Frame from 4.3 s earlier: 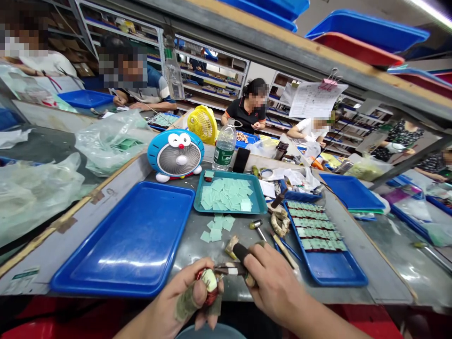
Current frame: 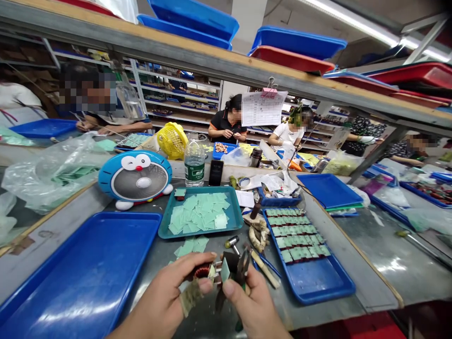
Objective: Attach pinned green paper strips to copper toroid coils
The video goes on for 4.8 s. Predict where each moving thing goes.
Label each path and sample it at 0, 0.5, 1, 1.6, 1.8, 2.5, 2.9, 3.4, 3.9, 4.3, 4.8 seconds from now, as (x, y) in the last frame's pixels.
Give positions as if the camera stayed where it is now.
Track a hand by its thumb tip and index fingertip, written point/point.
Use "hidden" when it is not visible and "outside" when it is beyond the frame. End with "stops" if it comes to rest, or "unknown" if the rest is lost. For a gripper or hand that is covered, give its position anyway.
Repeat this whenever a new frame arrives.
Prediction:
copper toroid coil: (203, 274) (196, 276) (202, 283) (203, 290) (208, 293) (213, 304) (212, 304) (207, 304) (194, 300) (198, 310) (191, 327)
green paper square: (225, 271) (219, 274) (222, 277) (220, 281) (224, 283) (232, 292) (230, 297) (228, 306) (212, 300) (215, 297) (209, 307)
pliers with taped handles: (242, 269) (238, 271) (239, 271) (242, 282) (248, 284) (259, 291) (255, 293) (256, 302) (233, 309) (232, 294) (227, 300)
left hand: (210, 283)/(217, 260) (206, 290)/(208, 267) (203, 290)/(215, 272) (202, 304)/(217, 281) (206, 308)/(222, 287) (215, 318)/(230, 297) (212, 317)/(231, 300) (208, 335)/(229, 317) (201, 304)/(205, 302) (199, 334)/(211, 300) outside/(208, 323)
right hand: (226, 286)/(223, 261) (220, 291)/(217, 265) (227, 278)/(219, 268) (223, 293)/(223, 264) (227, 300)/(224, 271) (235, 309)/(232, 280) (231, 312)/(227, 286) (231, 323)/(227, 292) outside/(212, 290) (215, 313)/(210, 282) (212, 326)/(206, 291)

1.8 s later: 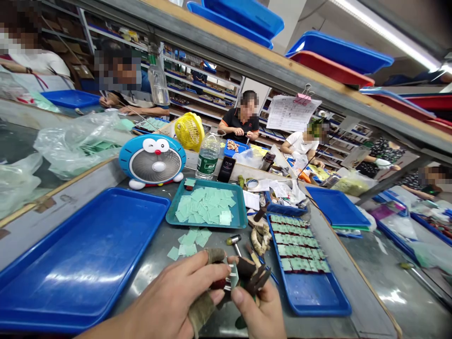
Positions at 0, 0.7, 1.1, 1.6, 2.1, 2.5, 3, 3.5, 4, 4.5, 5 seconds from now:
copper toroid coil: (219, 282) (224, 293) (223, 294) (216, 292) (205, 286) (208, 296) (201, 311) (199, 312) (197, 308) (196, 313) (199, 318)
green paper square: (234, 276) (241, 286) (239, 290) (234, 299) (222, 289) (225, 287) (218, 296) (218, 300) (218, 301) (216, 306) (216, 308)
pliers with taped handles: (256, 282) (266, 291) (263, 292) (260, 301) (242, 303) (242, 288) (236, 292) (239, 299) (242, 300) (241, 304) (241, 307)
left hand: (216, 295)/(232, 279) (225, 307)/(241, 290) (223, 306)/(243, 294) (216, 321)/(238, 309) (214, 291)/(214, 290) (208, 318)/(221, 289) (199, 325)/(217, 310) (197, 332)/(217, 294) (196, 332)/(217, 294) (199, 334)/(214, 310) (196, 331)/(216, 306)
right hand: (235, 292)/(232, 265) (241, 302)/(238, 274) (238, 305)/(235, 279) (235, 315)/(231, 285) (218, 330)/(222, 280) (224, 302)/(220, 272) (222, 314)/(214, 280) (216, 319)/(215, 282) (217, 318)/(217, 278) (216, 324)/(219, 287) (214, 326)/(218, 290)

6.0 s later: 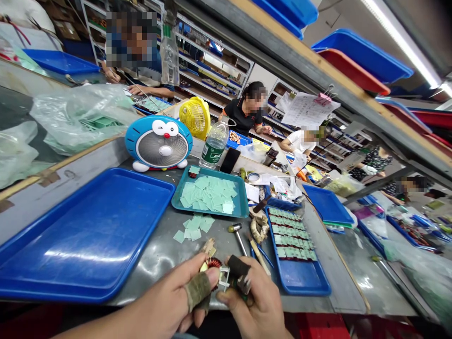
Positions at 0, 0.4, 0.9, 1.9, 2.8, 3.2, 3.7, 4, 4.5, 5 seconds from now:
copper toroid coil: (212, 270) (214, 273) (218, 287) (214, 274) (194, 254) (184, 237) (194, 255) (194, 260) (198, 257) (194, 256)
green paper square: (225, 277) (231, 269) (237, 278) (226, 282) (205, 247) (195, 232) (205, 248) (204, 257) (208, 257) (204, 254)
pliers with taped handles: (244, 284) (243, 268) (253, 279) (238, 292) (232, 281) (226, 278) (218, 274) (214, 272) (217, 270) (209, 271)
left hand: (220, 270)/(218, 283) (204, 271)/(227, 262) (219, 302)/(237, 276) (223, 276)/(220, 290) (196, 241)/(205, 252) (187, 239)/(194, 230) (193, 268)/(199, 246) (198, 267)/(202, 244) (204, 257)/(209, 259) (202, 255)/(201, 265)
right hand: (224, 289)/(226, 266) (238, 284)/(225, 258) (238, 295)/(228, 268) (219, 301)/(221, 272) (224, 276)/(222, 269) unknown

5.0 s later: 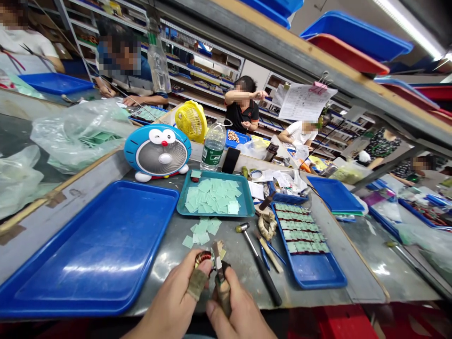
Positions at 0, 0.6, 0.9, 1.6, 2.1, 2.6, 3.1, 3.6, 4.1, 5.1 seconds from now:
copper toroid coil: (203, 262) (202, 261) (202, 260) (194, 255) (185, 263) (187, 287) (186, 288) (194, 279) (206, 262) (205, 271)
green paper square: (213, 259) (210, 260) (211, 260) (201, 255) (193, 251) (199, 278) (199, 285) (206, 276) (219, 255) (216, 265)
pliers with taped handles: (220, 274) (219, 272) (217, 273) (210, 261) (234, 270) (223, 291) (228, 279) (228, 275) (230, 278) (226, 281)
left hand: (211, 261)/(212, 271) (208, 256)/(206, 274) (208, 258)/(205, 274) (198, 254)/(198, 265) (183, 265)/(190, 241) (186, 307)/(191, 266) (181, 315)/(193, 268) (190, 297)/(198, 258) (208, 277)/(206, 251) (212, 275)/(211, 289)
right hand: (215, 310)/(219, 269) (214, 307)/(209, 281) (213, 309)/(212, 270) (214, 288)/(212, 260) (227, 284)/(229, 275) (230, 304)/(219, 294) (236, 290)/(225, 265) (234, 279)/(223, 260) (220, 304)/(229, 272) (211, 316)/(213, 291)

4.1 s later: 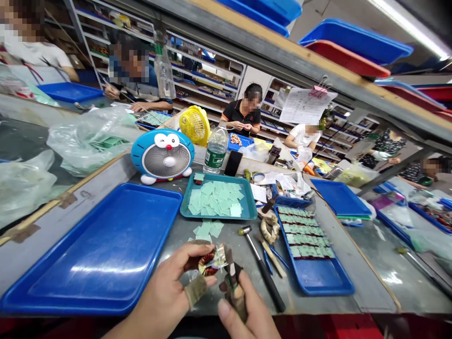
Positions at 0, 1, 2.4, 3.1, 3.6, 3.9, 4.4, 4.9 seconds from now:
copper toroid coil: (208, 263) (207, 271) (194, 258) (176, 238) (183, 241) (189, 246) (189, 251) (186, 262)
green paper square: (220, 256) (217, 266) hidden (179, 228) (188, 232) (199, 237) (199, 243) (197, 262)
pliers with taped handles: (232, 280) (228, 282) (215, 265) (224, 273) (225, 274) (227, 265) (218, 276) (225, 277)
left hand: (210, 278)/(209, 252) (214, 275)/(212, 289) (201, 258)/(196, 274) (175, 232)/(188, 236) (182, 239)/(186, 237) (190, 245)/(194, 242) (194, 262)/(184, 255) (193, 268)/(203, 264)
right hand: (222, 306)/(231, 273) (213, 317)/(215, 292) (213, 289)/(215, 261) (213, 295)/(222, 272) (218, 296)/(227, 268) (222, 285)/(225, 260) (213, 302)/(219, 271) (234, 297)/(228, 287)

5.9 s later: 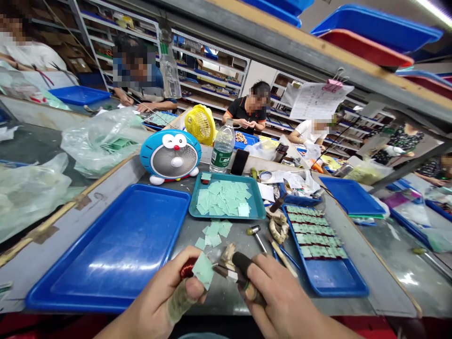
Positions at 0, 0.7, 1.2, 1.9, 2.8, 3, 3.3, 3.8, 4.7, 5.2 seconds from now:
copper toroid coil: (190, 270) (205, 255) (207, 268) (202, 269) (203, 261) (200, 253) (199, 250) (232, 262) (221, 256) (222, 257)
green paper square: (203, 270) (218, 252) (209, 254) (210, 258) (209, 252) (202, 241) (203, 236) (232, 251) hidden hidden
pliers with taped handles: (237, 278) (244, 276) (240, 272) (236, 281) (236, 267) (257, 268) (256, 268) (269, 279) (269, 279) hidden
left hand: (199, 280)/(208, 285) (214, 278)/(211, 245) (201, 259)/(215, 273) (209, 271)/(212, 268) (211, 258)/(212, 258) (197, 241)/(207, 256) (196, 235)/(214, 248) (225, 259)/(234, 254) (227, 260)/(226, 252) (225, 270)/(224, 248)
right hand: (256, 300)/(249, 293) (251, 301)/(247, 294) (246, 296)/(242, 279) (240, 315)/(236, 295) (251, 288)/(243, 277) (251, 288)/(254, 267) (255, 280)/(260, 269) (231, 279)/(234, 257) (228, 264)/(226, 251) (235, 269)/(232, 254)

